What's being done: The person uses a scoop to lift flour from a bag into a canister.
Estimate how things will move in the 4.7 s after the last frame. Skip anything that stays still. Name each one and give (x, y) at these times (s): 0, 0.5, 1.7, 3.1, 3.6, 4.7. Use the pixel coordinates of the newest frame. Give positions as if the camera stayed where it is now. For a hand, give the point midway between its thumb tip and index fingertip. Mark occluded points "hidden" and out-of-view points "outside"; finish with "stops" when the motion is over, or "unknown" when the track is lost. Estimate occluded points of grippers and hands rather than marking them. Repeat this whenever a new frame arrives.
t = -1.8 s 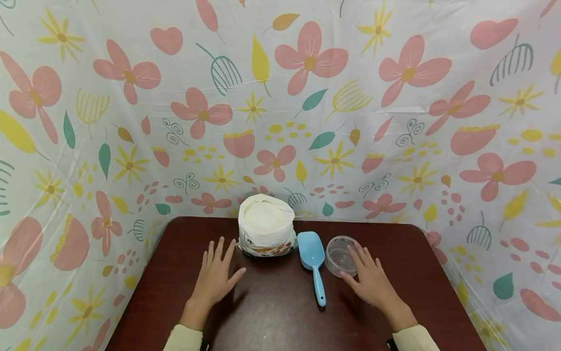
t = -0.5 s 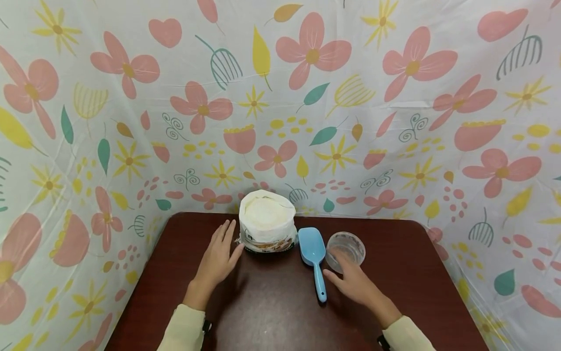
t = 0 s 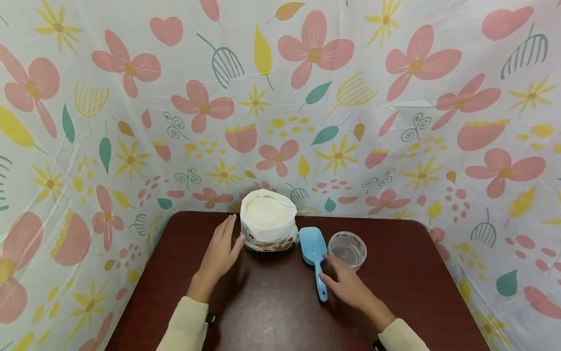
left hand: (248, 225) (249, 219) (251, 210) stops
right hand: (331, 263) (330, 271) (325, 273) (328, 271) (330, 272) (336, 278)

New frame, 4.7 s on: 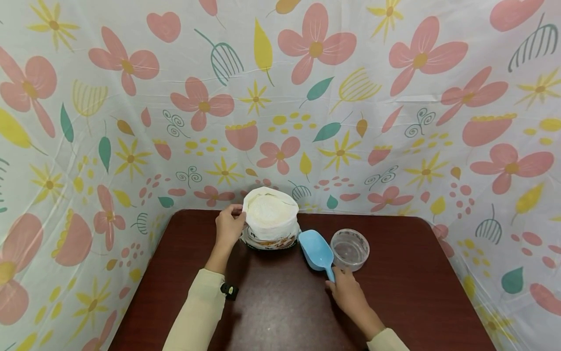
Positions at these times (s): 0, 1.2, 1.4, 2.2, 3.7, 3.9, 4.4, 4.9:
light blue plastic scoop: (320, 255) (325, 250) (328, 245) (332, 225) (315, 196) (313, 196) (310, 198) (306, 198)
right hand: (338, 276) (351, 269) (355, 262) (363, 238) (347, 193) (345, 193) (340, 194) (332, 190)

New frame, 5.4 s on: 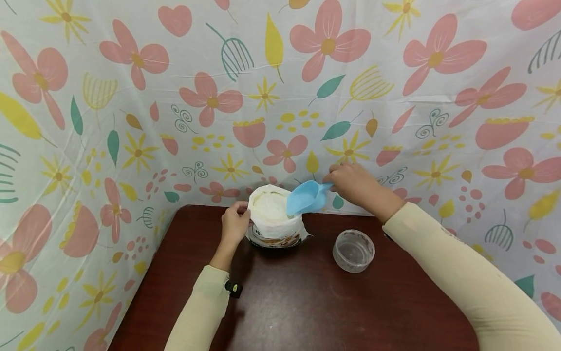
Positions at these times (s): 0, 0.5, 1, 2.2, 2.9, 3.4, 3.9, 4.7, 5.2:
light blue plastic scoop: (310, 197) (310, 197) (309, 198) (299, 202) (299, 202) (301, 201) stops
right hand: (338, 188) (333, 186) (329, 185) (321, 194) (321, 194) (326, 192) (330, 195) (332, 198) (334, 202)

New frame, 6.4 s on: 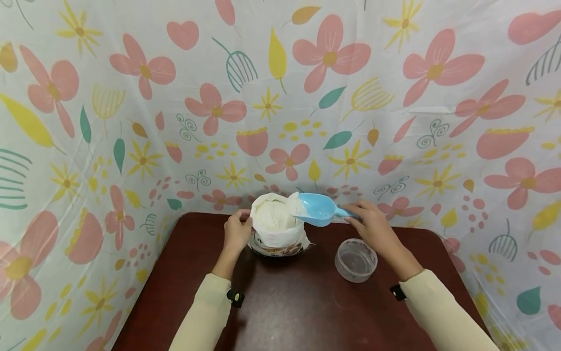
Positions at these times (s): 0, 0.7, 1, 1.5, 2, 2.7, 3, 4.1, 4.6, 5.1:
light blue plastic scoop: (319, 210) (334, 213) (342, 214) (358, 223) (369, 231) (379, 243) (381, 246) (376, 250) (374, 250) (371, 249)
right hand: (352, 213) (368, 219) (376, 223) (393, 231) (404, 239) (414, 248) (414, 250) (402, 247) (398, 244) (395, 239)

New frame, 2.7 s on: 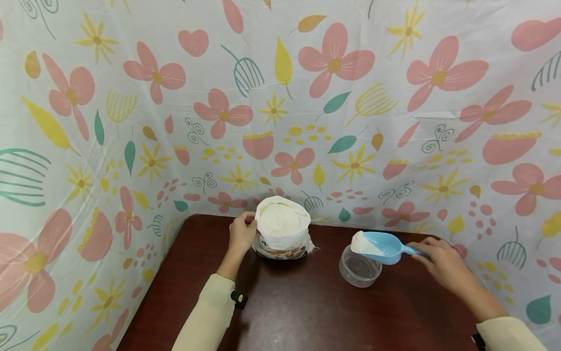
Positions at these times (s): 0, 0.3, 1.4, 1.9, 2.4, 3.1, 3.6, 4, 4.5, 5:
right hand: (419, 253) (420, 255) (407, 252) (403, 248) (400, 243) (397, 240) (396, 238) (397, 239) (404, 240) (408, 247)

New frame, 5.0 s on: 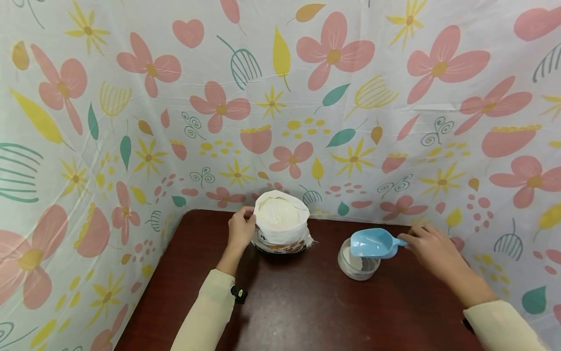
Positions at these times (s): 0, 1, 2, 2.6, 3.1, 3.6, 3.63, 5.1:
light blue plastic scoop: (379, 243) (374, 239) (343, 210) (328, 199) (317, 198) (312, 202) (312, 202) (295, 210)
right hand: (407, 241) (410, 247) (379, 215) (360, 198) (345, 192) (337, 192) (336, 192) (316, 204)

